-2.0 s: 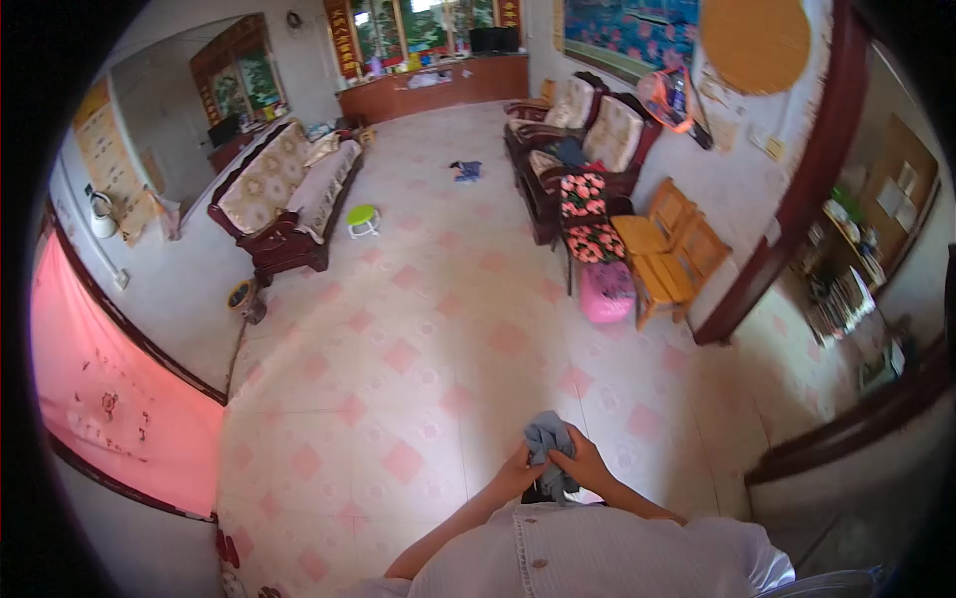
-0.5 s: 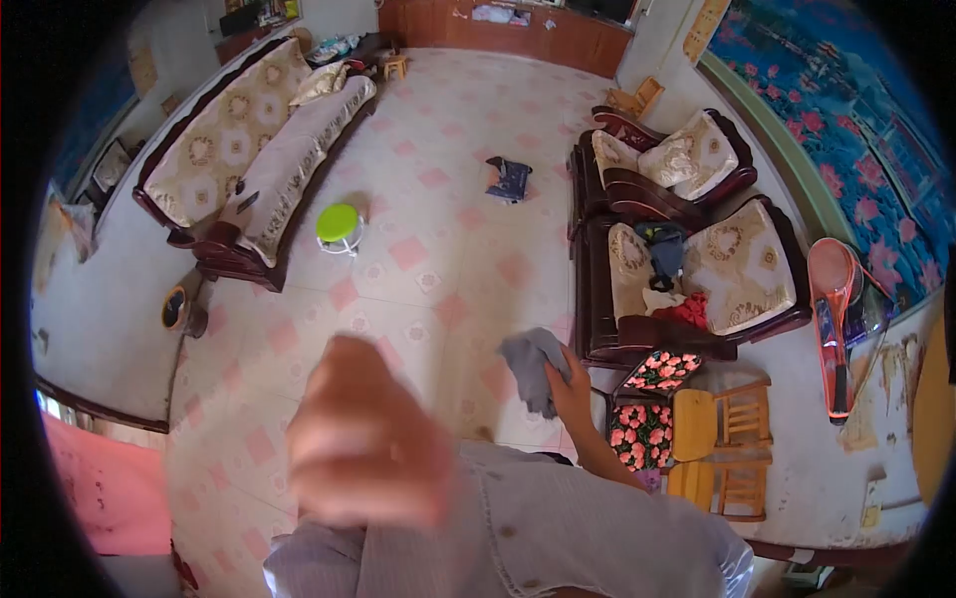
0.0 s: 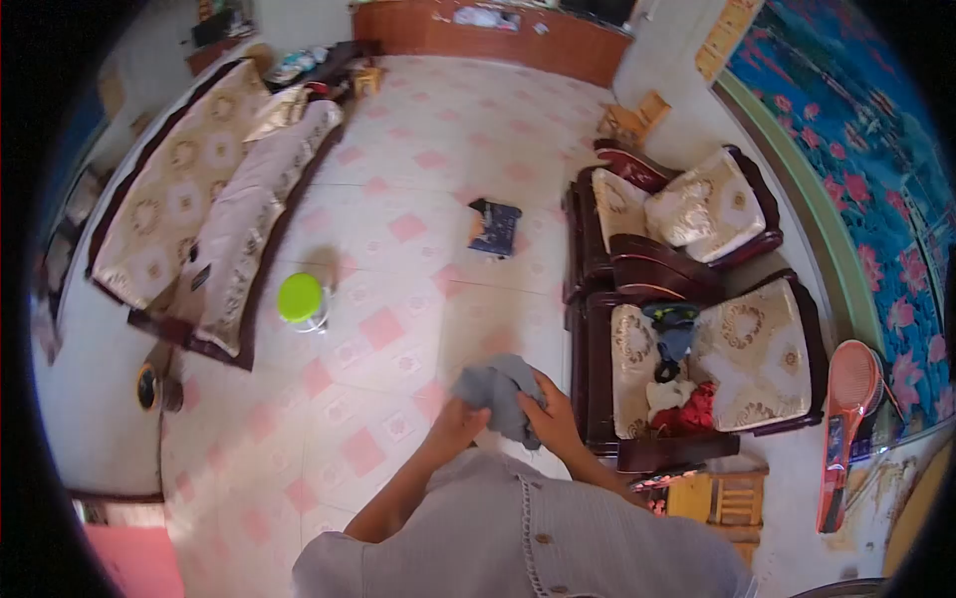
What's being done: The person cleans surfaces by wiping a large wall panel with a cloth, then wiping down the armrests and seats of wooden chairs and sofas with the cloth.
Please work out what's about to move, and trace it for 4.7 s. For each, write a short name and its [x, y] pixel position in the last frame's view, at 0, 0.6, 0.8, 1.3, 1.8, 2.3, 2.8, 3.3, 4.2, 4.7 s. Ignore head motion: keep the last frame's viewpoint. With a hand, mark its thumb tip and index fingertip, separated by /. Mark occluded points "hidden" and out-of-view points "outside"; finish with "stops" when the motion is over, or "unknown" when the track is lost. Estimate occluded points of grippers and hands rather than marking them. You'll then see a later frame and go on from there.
blue-gray cleaning cloth: [499, 393] [590, 185] [592, 139] [588, 80] [598, 61] [611, 57] [656, 60] [721, 59] [746, 41] [746, 38]
left hand: [486, 415]/[482, 385] [574, 174]/[567, 173] [580, 134]/[570, 132] [576, 73]/[571, 73] [593, 53]/[590, 53] [603, 51]/[603, 51] [649, 55]/[653, 56] [712, 57]/[717, 54] [745, 37]/[744, 30] [743, 35]/[742, 29]
right hand: [524, 396]/[528, 369] [611, 193]/[612, 187] [610, 144]/[609, 142] [602, 85]/[602, 85] [606, 67]/[605, 71] [619, 60]/[622, 64] [662, 67]/[662, 64] [726, 64]/[727, 61] [751, 42]/[754, 39] [750, 39]/[751, 34]

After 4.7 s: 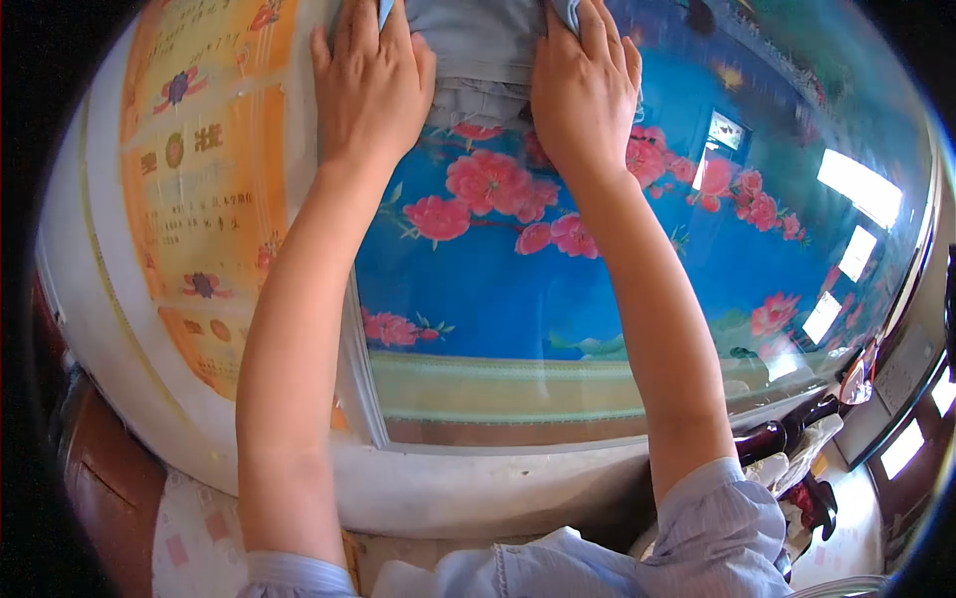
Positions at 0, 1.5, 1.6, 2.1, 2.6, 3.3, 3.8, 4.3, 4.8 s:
blue-gray cleaning cloth: [480, 48] [424, 361] [432, 336] [463, 439] [594, 315] [623, 282] [631, 221] [733, 230] [536, 111]
left hand: [411, 38]/outside [405, 363]/[366, 326] [409, 338]/[373, 302] [448, 456]/[434, 431] [560, 313]/[541, 263] [589, 316]/[591, 276] [602, 187]/[612, 146] [704, 222]/[719, 205] [493, 88]/[496, 49]
right hand: [548, 41]/outside [474, 382]/[461, 362] [479, 357]/[465, 329] [488, 463]/[484, 451] [635, 328]/[636, 288] [645, 311]/[655, 273] [666, 219]/[670, 179] [743, 229]/[758, 206] [577, 132]/[570, 76]

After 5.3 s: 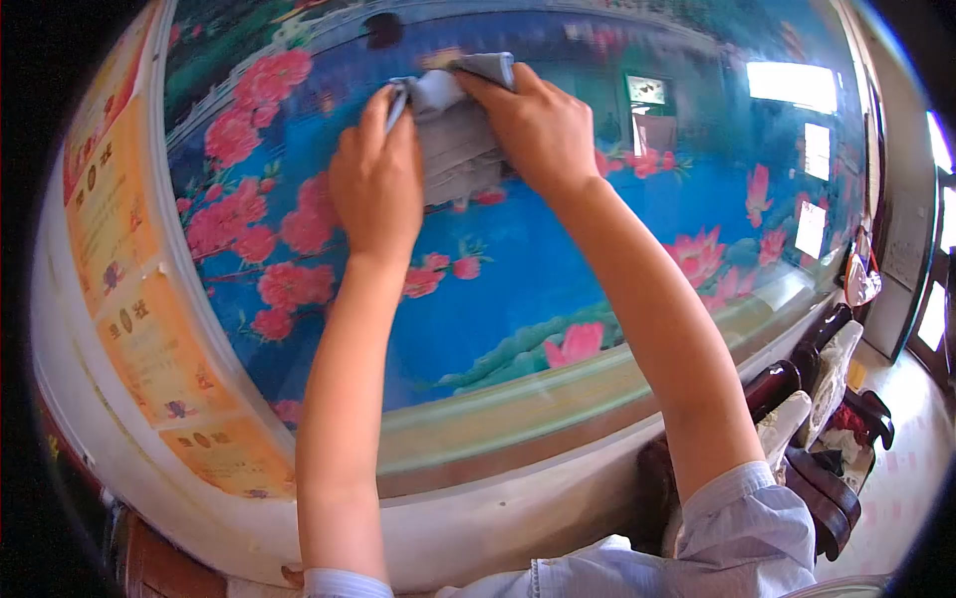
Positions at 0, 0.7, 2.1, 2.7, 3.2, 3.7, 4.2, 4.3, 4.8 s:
blue-gray cleaning cloth: [451, 127] [664, 226] [554, 201] [624, 181] [660, 130] [699, 167] [732, 169] [735, 181] [746, 102]
left hand: [407, 128]/[407, 106] [629, 236]/[630, 227] [506, 206]/[512, 183] [590, 193]/[590, 181] [632, 104]/[630, 96] [668, 165]/[673, 154] [709, 171]/[712, 161] [714, 186]/[717, 176] [738, 91]/[738, 81]
right hand: [492, 107]/[460, 83] [680, 221]/[677, 196] [578, 187]/[570, 159] [644, 166]/[639, 145] [689, 103]/[685, 92] [715, 157]/[710, 139] [744, 162]/[743, 145] [744, 177]/[744, 161] [764, 100]/[756, 83]

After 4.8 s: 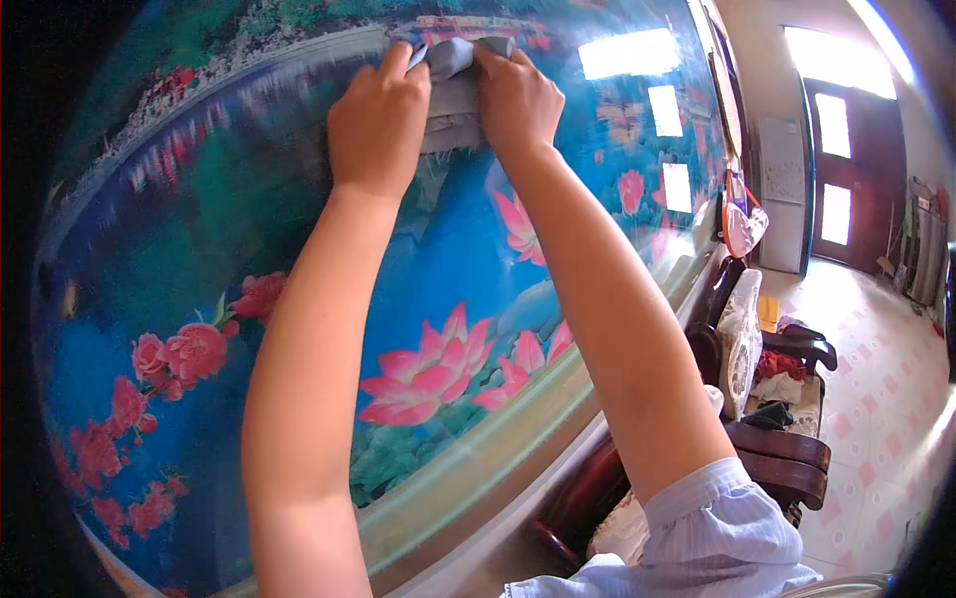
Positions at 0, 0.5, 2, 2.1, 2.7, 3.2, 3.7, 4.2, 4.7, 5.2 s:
blue-gray cleaning cloth: [453, 90] [532, 177] [525, 438] [521, 434] [530, 452] [471, 439] [484, 526] [412, 505] [417, 546] [375, 566]
left hand: [414, 83]/[418, 64] [511, 177]/[502, 175] [494, 468]/[487, 459] [492, 459]/[483, 449] [505, 485]/[496, 483] [444, 472]/[440, 466] [466, 554]/[457, 538] [388, 534]/[383, 526] [396, 570]/[392, 564] [352, 588]/[348, 578]
right hand: [493, 71]/[475, 50] [552, 160]/[550, 137] [541, 434]/[538, 409] [538, 428]/[535, 402] [545, 445]/[541, 425] [500, 416]/[493, 394] [508, 514]/[503, 500] [435, 485]/[429, 471] [435, 526]/[426, 519] [393, 550]/[384, 545]

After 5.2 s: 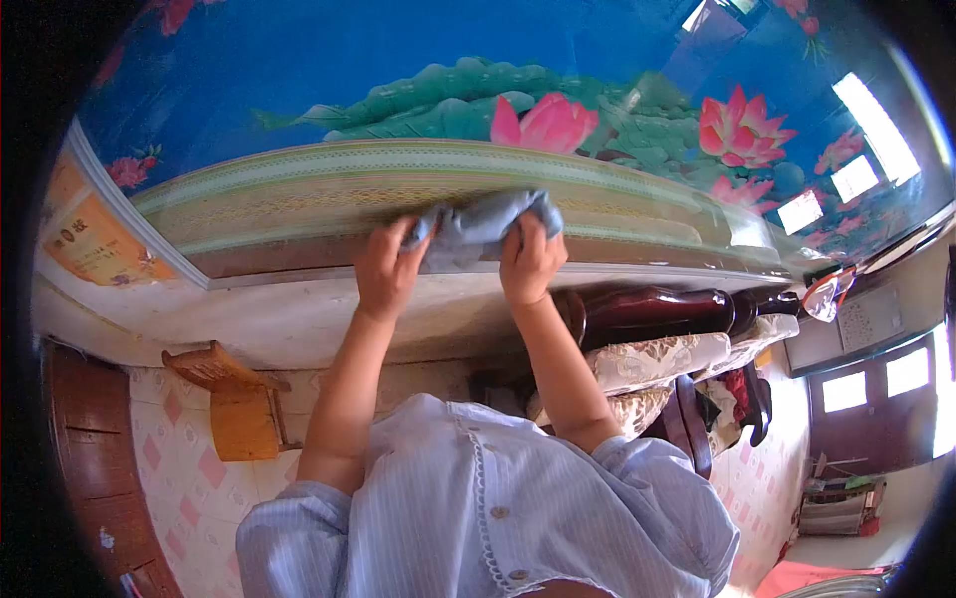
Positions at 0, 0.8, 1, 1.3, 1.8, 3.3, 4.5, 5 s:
blue-gray cleaning cloth: [478, 227] [402, 193] [396, 258] [366, 256] [345, 257] [142, 200] [218, 247] [210, 202]
left hand: [410, 238]/[428, 222] [341, 202]/[337, 170] [344, 266]/[351, 247] [314, 269]/[316, 252] [306, 277]/[298, 261] [126, 217]/[118, 204] [182, 253]/[176, 227] [166, 222]/[161, 192]
right hand: [515, 224]/[519, 211] [465, 186]/[468, 169] [439, 256]/[437, 242] [407, 245]/[404, 232] [389, 250]/[385, 239] [166, 163]/[164, 145] [268, 237]/[263, 226] [273, 195]/[271, 179]

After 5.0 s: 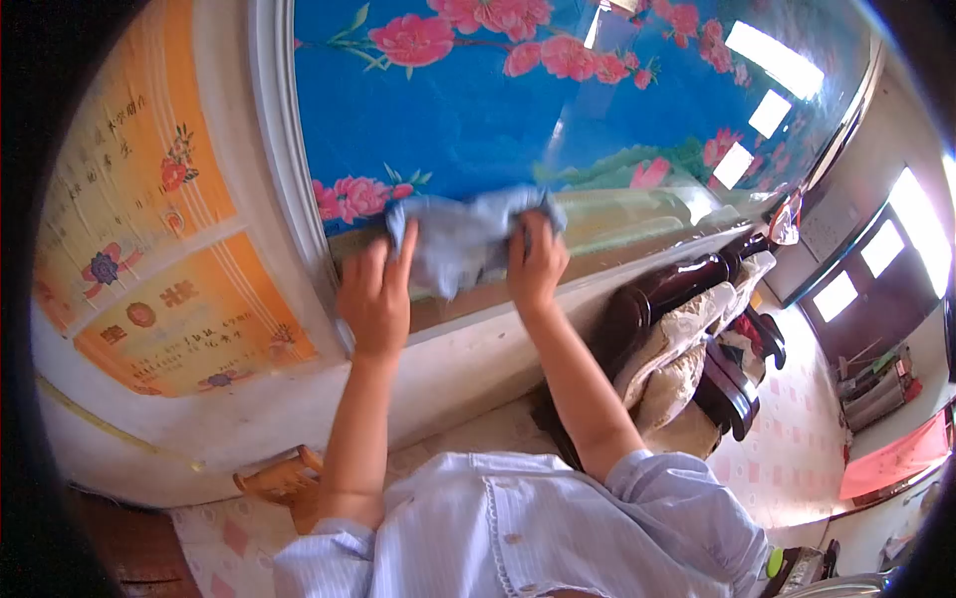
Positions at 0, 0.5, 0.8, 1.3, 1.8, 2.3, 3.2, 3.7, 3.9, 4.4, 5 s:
blue-gray cleaning cloth: [466, 236] [449, 236] outside [452, 107] outside [458, 101] [474, 74] [469, 218] [500, 130] [484, 278] [558, 213]
left hand: [393, 263]/[412, 223] [366, 265]/[381, 233] [308, 1]/outside [329, 127]/[364, 69] unknown
right hand: [521, 230]/[520, 217] [505, 211]/[504, 197] outside [533, 108]/[534, 89] outside [536, 100]/[541, 79] [549, 74]/[561, 59] [516, 210]/[525, 201] [565, 120]/[582, 113] [519, 276]/[523, 263] [594, 201]/[599, 188]

